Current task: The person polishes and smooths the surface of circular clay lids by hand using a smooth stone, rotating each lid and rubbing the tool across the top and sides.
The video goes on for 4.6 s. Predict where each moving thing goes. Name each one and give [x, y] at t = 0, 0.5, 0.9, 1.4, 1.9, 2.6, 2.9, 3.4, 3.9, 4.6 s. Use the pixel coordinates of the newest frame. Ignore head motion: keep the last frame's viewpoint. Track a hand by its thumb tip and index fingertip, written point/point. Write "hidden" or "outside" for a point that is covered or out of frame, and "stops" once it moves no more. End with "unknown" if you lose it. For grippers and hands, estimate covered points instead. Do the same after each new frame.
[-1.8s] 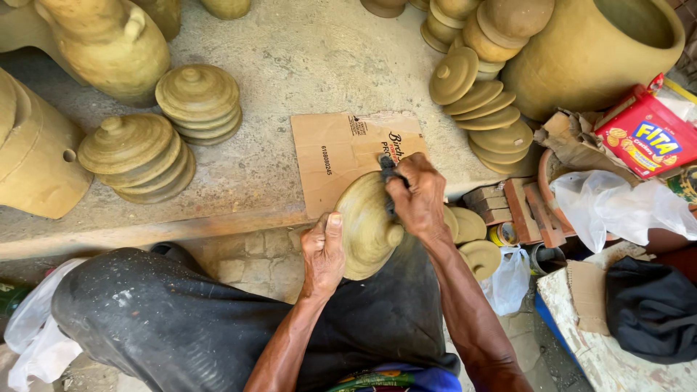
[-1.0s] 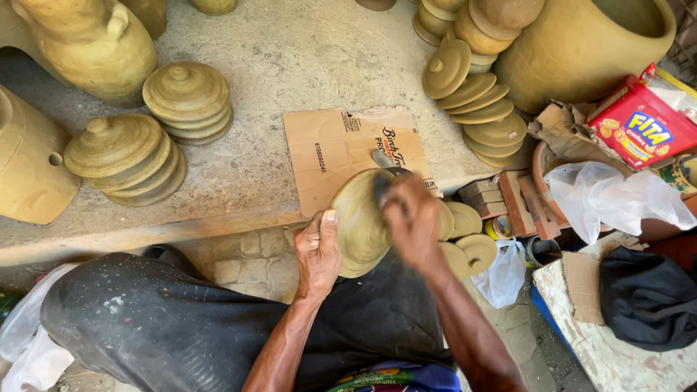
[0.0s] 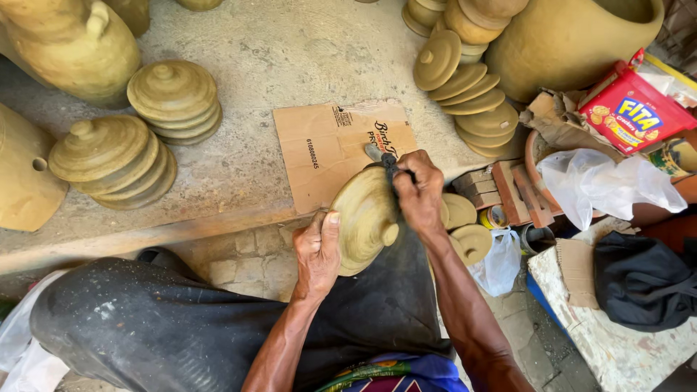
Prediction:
dark scrubbing cloth: [392, 172] [350, 189] [391, 161] [391, 166] [376, 189] [372, 186] [377, 168] [350, 183] [389, 174] [379, 202]
left hand: [336, 214]/[339, 229] [338, 216]/[339, 229] [347, 226]/[346, 225] [334, 216]/[337, 216] [334, 218]/[339, 222] [335, 218]/[335, 208] [334, 217]/[339, 226] [330, 215]/[334, 232] [331, 215]/[336, 234] [329, 211]/[335, 223]
right hand: [398, 174]/[398, 171] [368, 210]/[370, 204] [398, 163]/[403, 166] [388, 175]/[404, 162] [380, 210]/[385, 206] [378, 205]/[384, 201] [375, 176]/[389, 180] [365, 200]/[371, 199] [395, 178]/[401, 188] [389, 215]/[394, 214]

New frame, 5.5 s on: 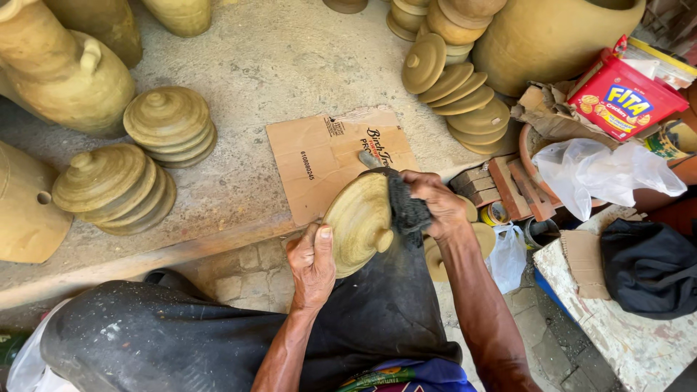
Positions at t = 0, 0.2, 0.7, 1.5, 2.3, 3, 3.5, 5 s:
round clay lid with knob: [358, 223] [362, 218] [353, 224] [348, 230] [351, 226] [346, 221] [345, 221] [337, 220]
dark scrubbing cloth: [407, 207] [408, 197] [383, 179] [338, 203] [361, 169] [356, 209] [371, 208] [352, 232]
left hand: [327, 227]/[328, 245] [336, 231]/[335, 234] [332, 227]/[333, 233] [330, 225]/[333, 224] [325, 224]/[327, 238] [318, 223]/[322, 239] [316, 217]/[318, 236] [289, 211]/[300, 233]
right hand: [410, 196]/[398, 189] [406, 184]/[394, 177] [386, 190]/[390, 185] [358, 209]/[366, 210] [369, 177]/[370, 175] [375, 214]/[370, 208] [382, 205]/[378, 201] [354, 243]/[357, 243]

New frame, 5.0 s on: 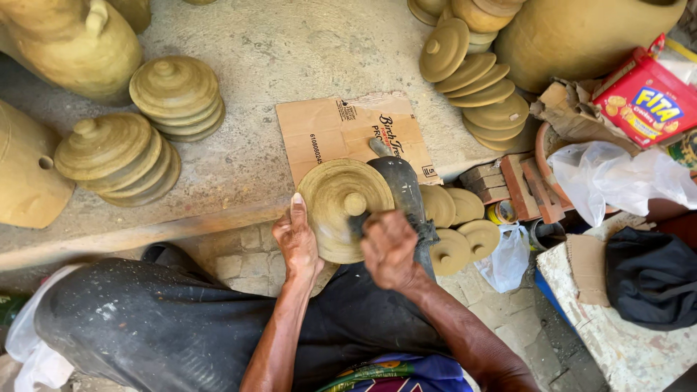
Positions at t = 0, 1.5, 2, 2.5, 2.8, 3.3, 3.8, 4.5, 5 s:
round clay lid with knob: [345, 210] [339, 219] [309, 203] [249, 202] [216, 174] [202, 156] [209, 154] [227, 148] [227, 148]
dark scrubbing cloth: [362, 224] [355, 211] [361, 188] [322, 216] [297, 198] [269, 176] [263, 185] [433, 232] hidden
left hand: [297, 197]/[306, 221] [304, 206]/[318, 221] [286, 200]/[300, 213] [234, 200]/[251, 230] [202, 205]/[207, 210] [217, 205]/[226, 210] [231, 206]/[238, 207] [266, 215]/[268, 221] [289, 217]/[293, 222]
right hand: [363, 236]/[366, 236] [365, 213]/[366, 207] [346, 193]/[356, 179] [284, 206]/[292, 197] [250, 179]/[255, 170] [214, 164]/[226, 161] [218, 164]/[231, 159] [420, 202]/[429, 206] [395, 318]/[393, 322]

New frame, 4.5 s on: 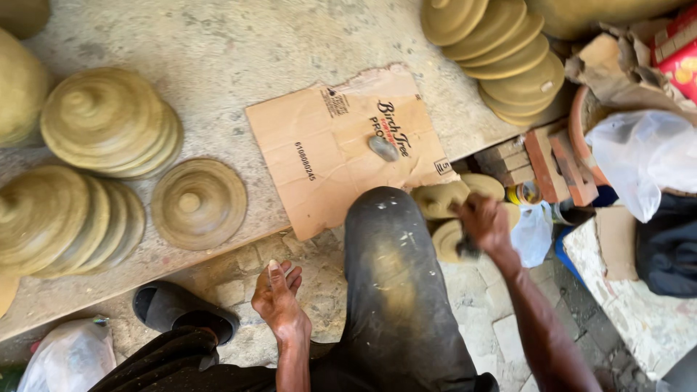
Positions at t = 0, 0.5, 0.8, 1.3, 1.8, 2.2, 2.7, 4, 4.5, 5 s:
dark scrubbing cloth: [468, 242] hidden hidden hidden hidden hidden [453, 144] stops
round clay lid with knob: [452, 13] [452, 13] [452, 13] [452, 13] [452, 13] [452, 13] [452, 13] [335, 166] [327, 170] [327, 170]
left hand: [274, 266]/[276, 261] [302, 261]/[306, 258] [311, 265]/[316, 264] [329, 268]/[338, 275] [323, 260]/[324, 262] [316, 267]/[317, 269] [318, 264]/[318, 267] [333, 255]/[338, 255] [331, 255]/[330, 252] [318, 203]/[308, 200]
right hand: [452, 206]/[463, 212] [422, 319]/[420, 323] [391, 303]/[391, 309] [352, 276]/[354, 285] [415, 276]/[421, 286] [488, 187]/[496, 195] [469, 25]/[487, 9] [361, 161]/[364, 149] [380, 149]/[379, 157] [384, 158]/[387, 150]

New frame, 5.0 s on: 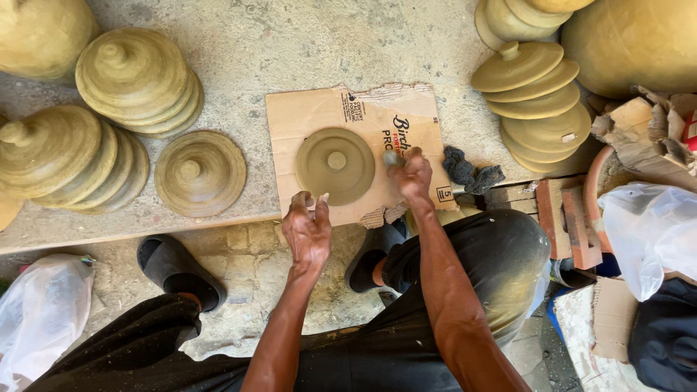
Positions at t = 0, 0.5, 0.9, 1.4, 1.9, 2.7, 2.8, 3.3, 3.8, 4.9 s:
smooth grey stone: [392, 159] [374, 152] [356, 153] [349, 155] [356, 145] [350, 157] [355, 151] [354, 161] [355, 165] [361, 162]
left hand: [319, 196]/[310, 192] [333, 207]/[304, 176] [336, 205]/[308, 176] stops
right hand: [397, 167]/[401, 159] [373, 148]/[374, 143] [355, 154]/[359, 141] [354, 156]/[350, 145] [357, 150]/[353, 142] [357, 161]/[353, 150] [359, 155]/[356, 143] [361, 160]/[359, 154] [359, 166]/[354, 160] [360, 157]/[372, 156]

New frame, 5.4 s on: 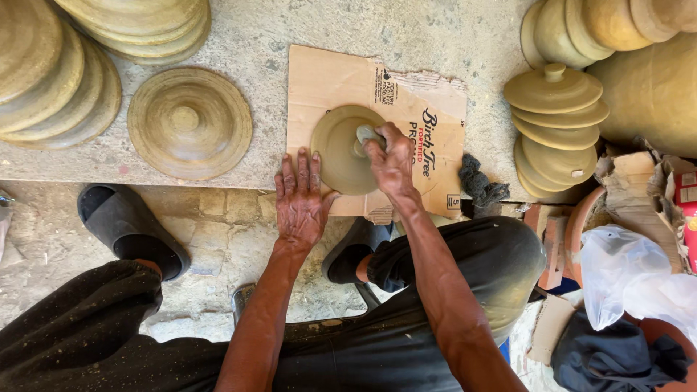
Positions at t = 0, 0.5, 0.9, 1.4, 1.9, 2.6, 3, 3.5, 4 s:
smooth grey stone: [369, 136] [379, 148] [377, 153] [375, 140] [373, 156] [390, 167] [409, 177] [396, 166] [357, 172]
left hand: [337, 194]/[314, 155] [338, 193]/[314, 154] [337, 193]/[313, 155] [337, 193]/[314, 154] [336, 192]/[312, 152] [335, 195]/[311, 155] [359, 164]/[351, 129] [357, 146]/[334, 124] [479, 354]/[479, 330]
right hand: [375, 137]/[375, 136] [379, 145]/[381, 149] [381, 156]/[386, 154] [380, 144]/[379, 148] [371, 155]/[370, 158] [387, 166]/[388, 174] [425, 172]/[407, 170] [395, 168]/[393, 169] [363, 174]/[365, 164]

